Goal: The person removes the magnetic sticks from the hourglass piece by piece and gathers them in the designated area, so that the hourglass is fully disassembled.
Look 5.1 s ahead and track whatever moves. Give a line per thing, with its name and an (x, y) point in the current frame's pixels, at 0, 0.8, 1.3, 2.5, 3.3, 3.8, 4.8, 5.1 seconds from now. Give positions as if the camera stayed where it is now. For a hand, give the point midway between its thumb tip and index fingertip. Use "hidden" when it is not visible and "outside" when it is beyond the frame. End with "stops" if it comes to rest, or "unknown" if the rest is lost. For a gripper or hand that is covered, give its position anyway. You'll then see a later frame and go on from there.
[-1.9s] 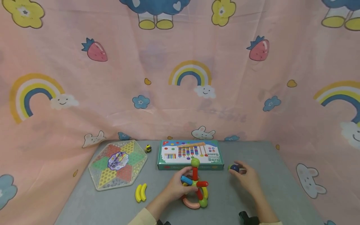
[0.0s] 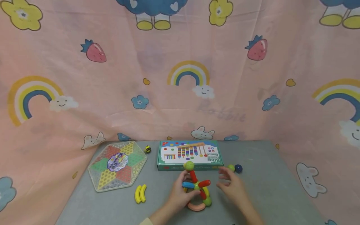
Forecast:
yellow curved stick: hidden (184, 168) (184, 168) (183, 168) (181, 173) (168, 175) (151, 186) (147, 190)
left hand: (201, 178) (193, 178) (192, 178) (189, 162) (189, 166) (175, 164) (161, 185) (158, 190)
right hand: (222, 174) (198, 181) stops

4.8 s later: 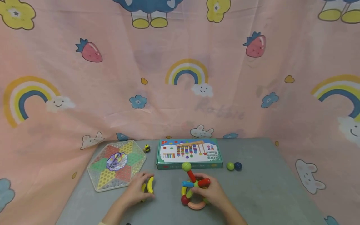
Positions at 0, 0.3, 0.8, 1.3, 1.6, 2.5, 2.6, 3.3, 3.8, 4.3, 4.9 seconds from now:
green ball: (186, 166) (186, 166) (186, 166) (186, 167) (187, 167) (190, 164) (190, 164) (199, 167) (199, 167) (215, 157) (241, 164)
light blue stick: (188, 184) (188, 184) (188, 184) (188, 184) (188, 185) (186, 180) (184, 179) (186, 177) stops
left hand: (161, 184) (157, 189) (157, 190) (169, 184) (187, 181) (198, 173) (197, 172) (201, 174) (201, 174) (202, 175) (198, 186)
right hand: (197, 180) (196, 180) (196, 180) (196, 180) (196, 180) (204, 186) (204, 186) (210, 165) (201, 165) (220, 154) (246, 160)

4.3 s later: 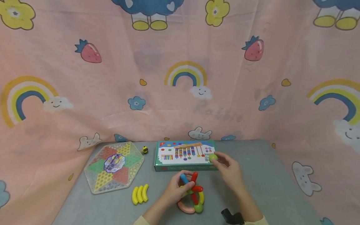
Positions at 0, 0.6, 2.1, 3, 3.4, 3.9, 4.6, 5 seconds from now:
green ball: (213, 158) (239, 165) (243, 168) stops
red stick: (197, 188) (197, 189) (197, 189) (196, 191) (214, 186) (221, 188) (218, 195) (217, 196)
left hand: (199, 176) (196, 188) stops
right hand: (218, 155) (243, 162) (223, 175) (199, 187) (216, 181) (225, 184) (221, 192) (224, 188)

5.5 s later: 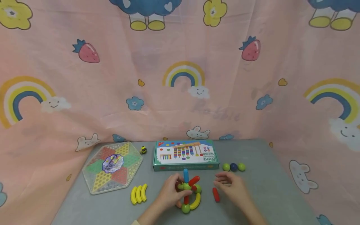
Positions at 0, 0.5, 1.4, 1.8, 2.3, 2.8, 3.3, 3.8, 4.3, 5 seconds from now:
red stick: (194, 181) (196, 182) (197, 181) (205, 180) (215, 182) (221, 183) (221, 191) stops
light blue stick: (186, 176) (188, 176) (189, 176) (189, 176) (189, 176) (189, 175) (195, 179) (195, 179) (194, 179) (196, 182)
right hand: (218, 178) (203, 181) (202, 178) (209, 177) (219, 177) (225, 179) (225, 188) (224, 190) (227, 181) (203, 178)

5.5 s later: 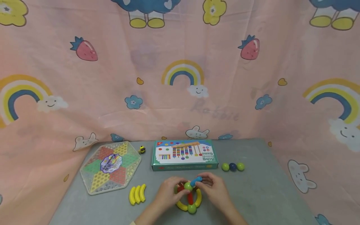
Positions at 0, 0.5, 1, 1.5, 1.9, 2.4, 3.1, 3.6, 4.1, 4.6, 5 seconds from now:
light blue stick: (196, 181) (211, 174) (226, 186) (225, 193) stops
green ball: (188, 186) (188, 187) (188, 187) (190, 186) (189, 186) (190, 187) (190, 187) (190, 187) (193, 185) (194, 184) (198, 179)
left hand: (195, 185) (195, 185) (194, 190) (195, 191) (194, 192) (189, 190) (189, 188) (190, 188) (188, 190) (189, 189) (188, 187)
right hand: (201, 178) (216, 169) (230, 181) (228, 188) (228, 187) (211, 179) (188, 184) (190, 187) (193, 184) (194, 181) (198, 175)

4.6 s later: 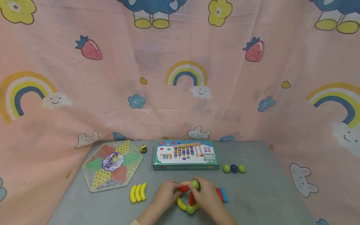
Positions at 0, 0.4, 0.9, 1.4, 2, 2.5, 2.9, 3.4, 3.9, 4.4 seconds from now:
green ball: (195, 184) (199, 180) (227, 168) (248, 163) (250, 167) stops
right hand: (195, 181) (199, 175) (230, 164) (252, 159) (255, 164) (257, 162) (234, 164) (208, 181) (198, 190) (198, 187)

